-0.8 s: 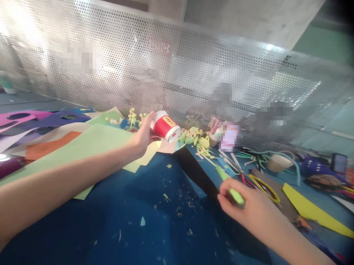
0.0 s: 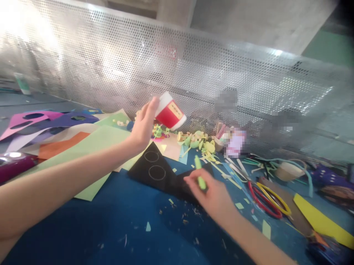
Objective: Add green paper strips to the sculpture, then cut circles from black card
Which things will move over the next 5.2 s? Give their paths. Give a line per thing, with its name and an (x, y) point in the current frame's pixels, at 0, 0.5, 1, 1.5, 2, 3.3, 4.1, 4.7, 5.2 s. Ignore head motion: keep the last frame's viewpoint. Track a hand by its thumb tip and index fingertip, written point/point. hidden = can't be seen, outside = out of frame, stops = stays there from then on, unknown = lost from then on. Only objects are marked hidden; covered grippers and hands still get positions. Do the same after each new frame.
red and white paper cup: (170, 113) (196, 171) (197, 180) (193, 178) stops
black card with traced circles: (169, 177) (174, 186) stops
light green pen: (200, 174) (233, 165) (251, 191) (197, 204) (181, 199) (210, 212) (219, 180) (214, 197) (215, 197)
left hand: (155, 98)/(163, 101) (209, 175)/(202, 156) (215, 188)/(208, 165) (204, 185)/(212, 178) (212, 185)/(212, 170) (212, 186)/(208, 168) stops
right hand: (188, 180)/(188, 180) (241, 158)/(235, 165) (260, 180)/(252, 191) (194, 202)/(191, 202) (175, 203)/(175, 201) (209, 212)/(204, 212) (216, 171)/(215, 185) (215, 191)/(211, 200) (220, 189)/(214, 198)

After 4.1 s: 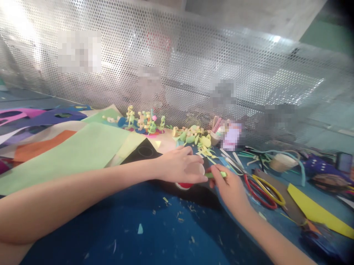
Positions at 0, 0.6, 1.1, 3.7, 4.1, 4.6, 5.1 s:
red and white paper cup: (188, 177) (188, 177) (188, 177) (189, 178) (191, 177) (193, 177) (190, 165)
light green pen: (215, 175) (210, 194) (210, 194) hidden (204, 151) (215, 174) (228, 159)
left hand: (208, 182)/(204, 165) (207, 182)/(203, 164) (208, 182)/(203, 163) (209, 182)/(204, 163) (209, 181)/(203, 164) (210, 181)/(205, 164) (206, 156)/(201, 151)
right hand: (211, 167)/(210, 181) (210, 188)/(206, 197) (215, 186)/(210, 196) (180, 147)/(179, 147) (197, 150)/(200, 157) (215, 166)/(219, 174) (240, 156)/(228, 157)

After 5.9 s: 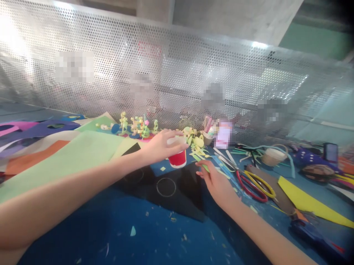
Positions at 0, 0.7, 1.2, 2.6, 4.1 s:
red and white paper cup: (177, 153) (186, 175) stops
black card with traced circles: (154, 183) (145, 189) stops
light green pen: (201, 163) (221, 154) (219, 214) (177, 202) (207, 176)
left hand: (189, 146)/(184, 137) (203, 177)/(199, 163) (194, 167)/(197, 167) stops
right hand: (202, 169)/(198, 165) (226, 153)/(221, 151) (204, 224)/(197, 220) (174, 212)/(172, 205) (209, 172)/(203, 175)

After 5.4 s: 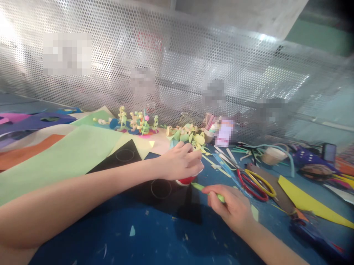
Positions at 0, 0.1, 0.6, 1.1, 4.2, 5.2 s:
red and white paper cup: (187, 174) (187, 174) (187, 174) (187, 175) (196, 173) (193, 159)
light green pen: (209, 192) (208, 193) (217, 178) hidden hidden (219, 162)
left hand: (198, 168)/(200, 166) (198, 168)/(200, 166) (199, 168)/(200, 166) (205, 164)/(200, 162) (211, 173)/(204, 160) (204, 148)/(200, 141)
right hand: (211, 192)/(204, 193) (212, 194)/(205, 195) (229, 168)/(220, 176) (193, 139)/(193, 149) (195, 144)/(193, 154) (233, 155)/(224, 161)

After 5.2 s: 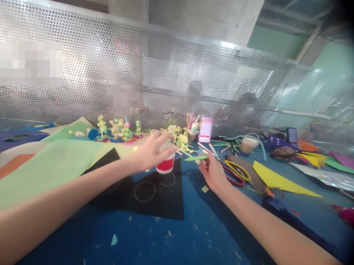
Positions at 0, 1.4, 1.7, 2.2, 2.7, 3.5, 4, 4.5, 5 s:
red and white paper cup: (166, 160) (152, 141) (169, 152) (179, 158) (238, 143) (234, 143) stops
light green pen: (197, 158) (195, 152) (196, 155) (194, 159) hidden hidden hidden (236, 157) (239, 158)
left hand: (176, 147)/(175, 141) (154, 134)/(157, 143) (167, 153)/(163, 143) (160, 148)/(165, 144) (159, 145)/(163, 149) (160, 147)/(162, 159) (161, 149)/(162, 161) stops
right hand: (208, 150)/(202, 157) (194, 155)/(192, 153) (188, 160)/(191, 149) (184, 166)/(188, 154) (215, 154)/(221, 145) (215, 157)/(217, 158) (218, 156)/(221, 155) (221, 159)/(226, 161) (220, 157)/(223, 155)

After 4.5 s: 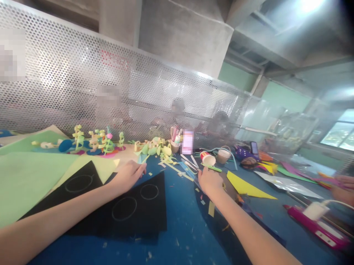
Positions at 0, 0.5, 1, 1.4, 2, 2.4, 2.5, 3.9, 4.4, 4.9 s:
black card with traced circles: (103, 208) (103, 208) (103, 208) (103, 208) (103, 208) (103, 208) (103, 208) (103, 208) (103, 208) (96, 226)
light green pen: (213, 169) (217, 169) (208, 166) (193, 167) (188, 165) (184, 166) (184, 165) (203, 164) stops
left hand: (147, 164)/(146, 176) (147, 164)/(146, 176) (148, 163)/(146, 172) (185, 174)/(183, 171) (177, 165)/(175, 165) (179, 164)/(176, 165) (178, 162)/(175, 164) (148, 187)/(143, 180) (146, 200)/(145, 183) (144, 207)/(146, 186)
right hand: (201, 171)/(206, 172) (200, 169)/(203, 167) (207, 166)/(208, 164) (194, 167)/(197, 170) (193, 164)/(192, 172) (190, 163)/(189, 173) (190, 162)/(188, 172) (200, 176)/(207, 179) unknown

